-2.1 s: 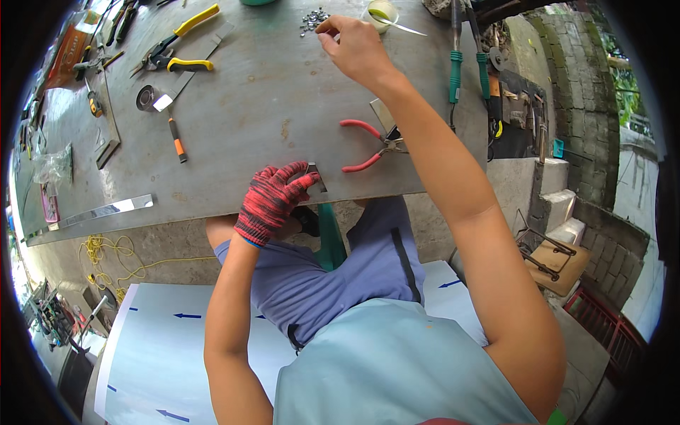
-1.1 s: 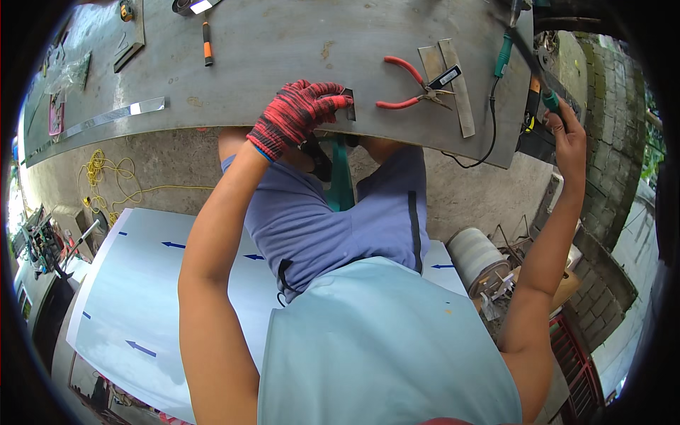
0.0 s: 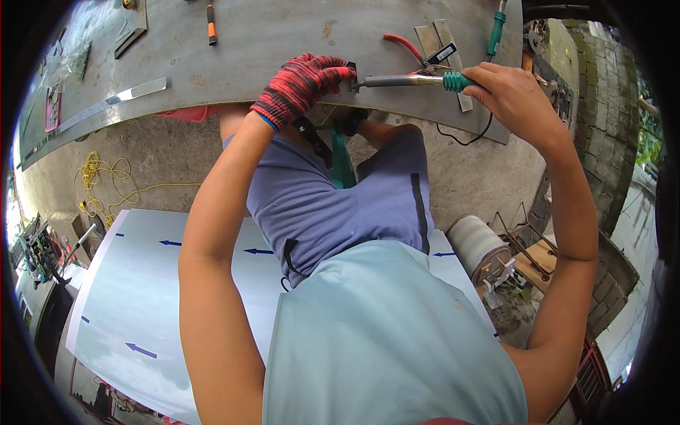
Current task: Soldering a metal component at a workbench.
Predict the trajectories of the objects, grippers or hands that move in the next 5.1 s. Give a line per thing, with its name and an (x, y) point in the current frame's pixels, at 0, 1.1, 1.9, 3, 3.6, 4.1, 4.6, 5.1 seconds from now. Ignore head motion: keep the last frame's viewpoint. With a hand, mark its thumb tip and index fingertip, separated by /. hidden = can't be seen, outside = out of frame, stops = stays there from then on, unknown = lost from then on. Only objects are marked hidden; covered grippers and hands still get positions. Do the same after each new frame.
green-handled soldering iron: (453, 81) (533, 39) (505, 26) (514, 23) stops
small bent metal component: (353, 76) (342, 83) (335, 84) (347, 84) stops
left hand: (327, 82)/(353, 74) (323, 97)/(344, 79) (315, 98)/(336, 81) (325, 99)/(346, 80) (330, 102)/(349, 83) (330, 102)/(350, 84) (330, 101)/(351, 83) (324, 107)/(350, 85)
right hand: (468, 88)/(470, 77) (530, 48)/(536, 46) (506, 35)/(511, 36) outside outside outside outside outside

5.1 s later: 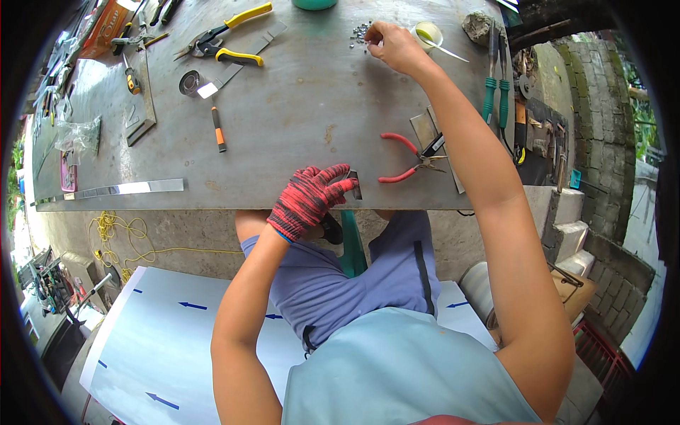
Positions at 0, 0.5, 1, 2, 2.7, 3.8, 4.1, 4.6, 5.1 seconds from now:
small bent metal component: (355, 185) (352, 173) (353, 173) (356, 170) (357, 166) (352, 167) (351, 169) (349, 170) (338, 160)
tiny solder pellet: hidden hidden hidden (380, 38) (367, 156) (360, 179) hidden hidden hidden
left hand: (331, 204)/(354, 184) (332, 189)/(350, 171) (336, 188)/(352, 171) (338, 184)/(353, 168) (337, 179)/(354, 162) (337, 190)/(350, 168) (336, 199)/(351, 169) (333, 180)/(350, 172) (328, 174)/(336, 159)
right hand: (371, 44)/(369, 38) (369, 32)/(363, 29) (367, 33)/(360, 30) (379, 36)/(383, 31) (370, 158)/(368, 148) (367, 182)/(369, 175) (374, 184)/(374, 174) (382, 177)/(384, 168) (442, 130)/(445, 124)

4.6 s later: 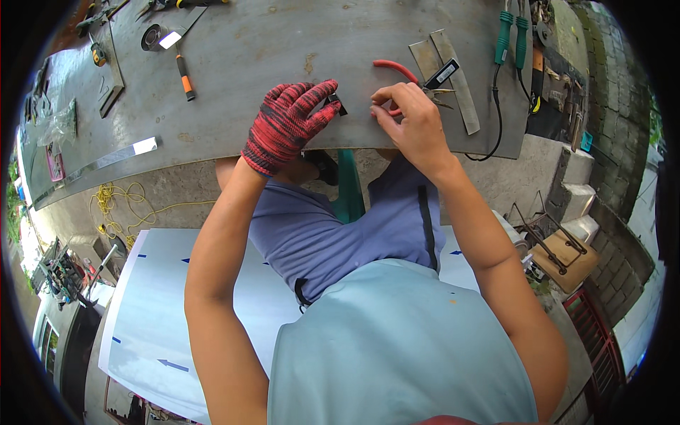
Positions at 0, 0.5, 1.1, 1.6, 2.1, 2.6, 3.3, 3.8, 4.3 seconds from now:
small bent metal component: (337, 103) (324, 92) (324, 87) (326, 84) stops
thin metal flux applicator strip: hidden hidden outside outside (486, 0) (373, 100) (355, 103) (349, 103) (368, 97)
left hand: (319, 115)/(338, 105) (314, 109)/(322, 91) (316, 105)/(320, 85) (316, 103)/(320, 83) stops
right hand: (377, 110)/(379, 100) (449, 59)/(453, 53) outside outside (514, 7)/outside (392, 101)/(391, 90) (369, 117)/(360, 102) (364, 121)/(354, 105) (393, 105)/(387, 94)

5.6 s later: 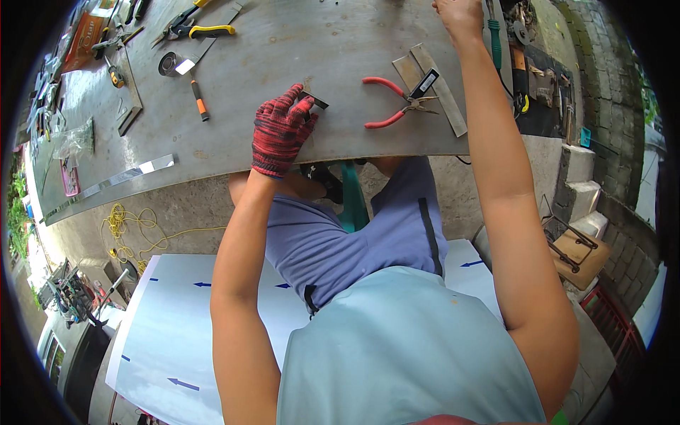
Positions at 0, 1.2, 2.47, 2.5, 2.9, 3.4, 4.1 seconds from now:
green-handled soldering iron: (494, 27) (494, 27) (525, 25) (534, 29) (500, 81) (375, 99) (358, 122)
small bent metal component: (317, 101) (320, 96) (318, 93) (320, 93) (323, 89) (320, 90) (317, 88)
left hand: (310, 117)/(311, 99) (308, 112)/(316, 99) (313, 109)/(314, 91) stops
right hand: outside (500, 66)/(498, 59) (523, 37)/(530, 26) (534, 40)/(541, 29) (529, 100)/(541, 59) (398, 112)/(407, 76) (378, 143)/(384, 115)

